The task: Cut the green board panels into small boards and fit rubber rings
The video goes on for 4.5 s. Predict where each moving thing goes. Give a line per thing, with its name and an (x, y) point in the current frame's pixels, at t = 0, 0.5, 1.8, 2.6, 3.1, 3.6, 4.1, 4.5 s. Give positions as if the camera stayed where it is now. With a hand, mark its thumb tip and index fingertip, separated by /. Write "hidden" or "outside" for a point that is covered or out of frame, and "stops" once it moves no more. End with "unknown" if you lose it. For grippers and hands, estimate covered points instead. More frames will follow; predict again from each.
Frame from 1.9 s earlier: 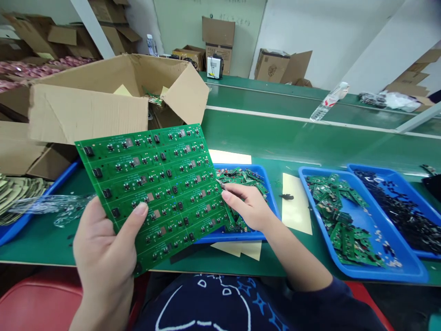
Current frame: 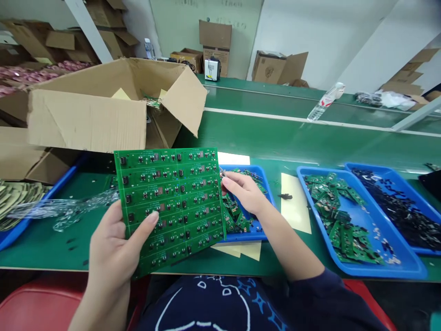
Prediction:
green circuit board panel: (172, 207) (178, 211) (144, 189) (118, 222) (142, 246) (176, 256) (189, 205) (186, 197)
blue-handled cutters: (225, 177) (231, 183) (218, 172) (138, 75) (188, 155) (218, 180) (247, 204) (241, 221)
thin green edge strip: hidden hidden (212, 164) (122, 83) hidden hidden hidden hidden
left hand: (161, 211)/(146, 194) (164, 213)/(153, 195) (143, 211)/(127, 205) (81, 229)/(78, 216) (120, 229)/(137, 200) (163, 173)/(180, 184) (134, 208)/(179, 199) (173, 208)/(169, 198)
right hand: (222, 181)/(221, 191) (224, 175)/(225, 187) (214, 174)/(217, 186) (127, 72)/(142, 80) (176, 157)/(177, 155) unknown

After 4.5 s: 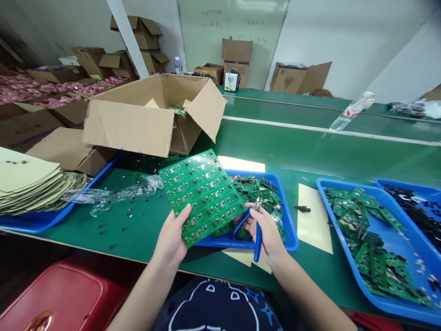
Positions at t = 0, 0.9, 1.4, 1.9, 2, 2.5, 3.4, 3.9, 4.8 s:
green circuit board panel: (203, 196) (183, 188) (173, 186) (171, 184) (169, 183) (169, 184) (163, 184) (154, 178) (176, 197)
blue-handled cutters: (255, 225) (243, 239) (245, 231) (241, 229) (241, 227) (240, 227) (238, 223) (238, 221) (242, 221)
left hand: (191, 204)/(187, 195) (176, 202)/(170, 194) (170, 204)/(161, 196) (173, 203)/(164, 196) (173, 204)/(165, 196) (173, 203)/(166, 194) (173, 203)/(164, 193) (167, 206)/(154, 192) (173, 212)/(164, 197)
right hand: (250, 210)/(247, 209) (239, 254)/(224, 241) (245, 240)/(238, 245) (240, 233)/(228, 237) (241, 230)/(225, 226) (240, 230)/(226, 226) (235, 224)/(230, 230) (234, 226)/(227, 220) (238, 229)/(229, 227)

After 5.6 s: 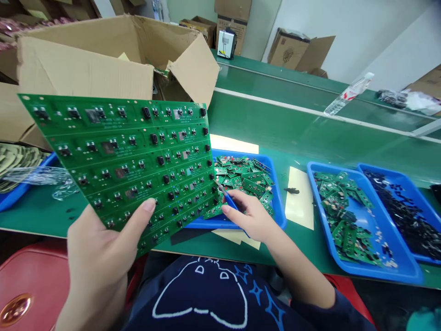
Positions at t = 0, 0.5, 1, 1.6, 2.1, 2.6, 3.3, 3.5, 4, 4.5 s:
green circuit board panel: (140, 165) (157, 183) (164, 189) (154, 189) (158, 190) (159, 183) (160, 173) (144, 180) (124, 187) (135, 185)
blue-handled cutters: (229, 200) (236, 198) (236, 192) (234, 191) (236, 189) (228, 182) (231, 169) (235, 162) outside (149, 38)
thin green edge strip: hidden hidden hidden hidden hidden hidden (220, 155) (225, 148) outside hidden
left hand: (155, 200)/(140, 188) (153, 203)/(142, 182) (159, 204)/(145, 183) (152, 207)/(136, 184) (151, 209)/(141, 188) unknown
right hand: (221, 210)/(221, 206) (227, 208)/(215, 196) (228, 202)/(219, 198) (226, 202)/(223, 201) (228, 200)/(225, 201) (219, 193)/(214, 185) (222, 176)/(224, 178) (227, 167)/(227, 171) outside/(168, 10) (146, 51)/(166, 55)

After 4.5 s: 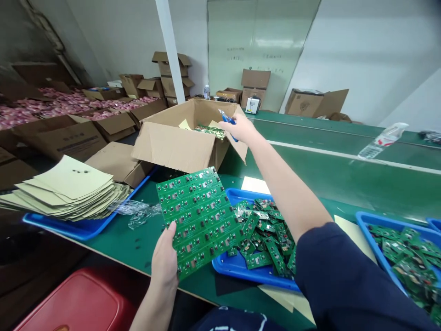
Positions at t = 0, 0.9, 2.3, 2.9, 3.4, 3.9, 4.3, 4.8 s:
green circuit board panel: (197, 218) (265, 216) (267, 230) (251, 224) stops
blue-handled cutters: (228, 121) (360, 243) stops
narrow green circuit board section: hidden hidden (222, 205) (280, 245) (281, 225) (290, 216) (293, 217) (295, 214)
left hand: (175, 223)/(176, 221) (271, 241)/(266, 239) (233, 218)/(219, 206) (279, 248)/(276, 244) (269, 224)/(259, 236) (255, 222)/(244, 217) (292, 212)/(287, 214) (290, 215)/(284, 213)
right hand: (222, 126)/(230, 125) (311, 225)/(298, 212) (274, 219)/(272, 210) (295, 219)/(278, 212) (290, 223)/(285, 224) (293, 219)/(288, 205) (308, 215)/(298, 207) (306, 209)/(302, 213)

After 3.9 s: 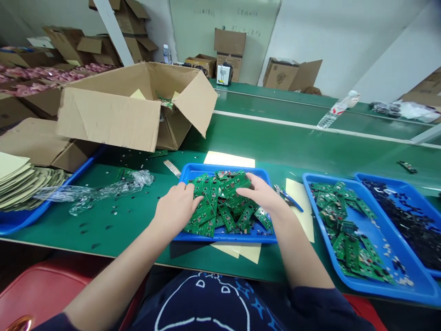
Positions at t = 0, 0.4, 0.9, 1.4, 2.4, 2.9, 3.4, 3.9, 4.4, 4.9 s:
narrow green circuit board section: (236, 186) (232, 186) (238, 183) (247, 185) (248, 183) (253, 185) hidden hidden hidden hidden
left hand: (202, 195)/(194, 193) (230, 181)/(229, 184) (233, 184)/(231, 183) (248, 183)/(241, 184) (249, 181)/(240, 180) (256, 185)/(242, 179) (201, 213)/(193, 201) (224, 200)/(216, 187) (233, 194)/(226, 197) (232, 184)/(228, 193)
right hand: (237, 188)/(236, 176) (243, 181)/(239, 176) (246, 177)/(245, 181) (253, 177)/(251, 184) (255, 175)/(254, 185) (257, 173)/(259, 185) (239, 191)/(239, 194) (227, 189)/(226, 190) (241, 188)/(239, 192) (254, 182)/(255, 182)

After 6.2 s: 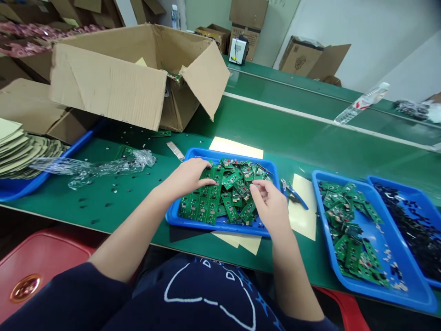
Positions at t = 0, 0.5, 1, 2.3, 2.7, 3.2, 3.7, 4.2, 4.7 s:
green circuit board panel: (202, 196) (214, 183) (224, 182) (224, 204) (225, 199) (231, 198) (228, 193) (229, 188) (229, 185)
left hand: (215, 182)/(210, 169) (195, 160)/(190, 164) (214, 178)/(204, 168) (231, 196)/(222, 197) (230, 188)/(222, 192) (241, 204)/(240, 175) (237, 192)/(229, 193) (233, 192)/(230, 173) (233, 189)/(224, 191)
right hand: (253, 186)/(252, 185) (228, 193)/(223, 187) (236, 180)/(237, 181) (234, 181)/(231, 180) (237, 178)/(241, 185) (235, 185)/(239, 196) (237, 179)/(241, 191) (242, 175)/(242, 172) (231, 179)/(234, 189)

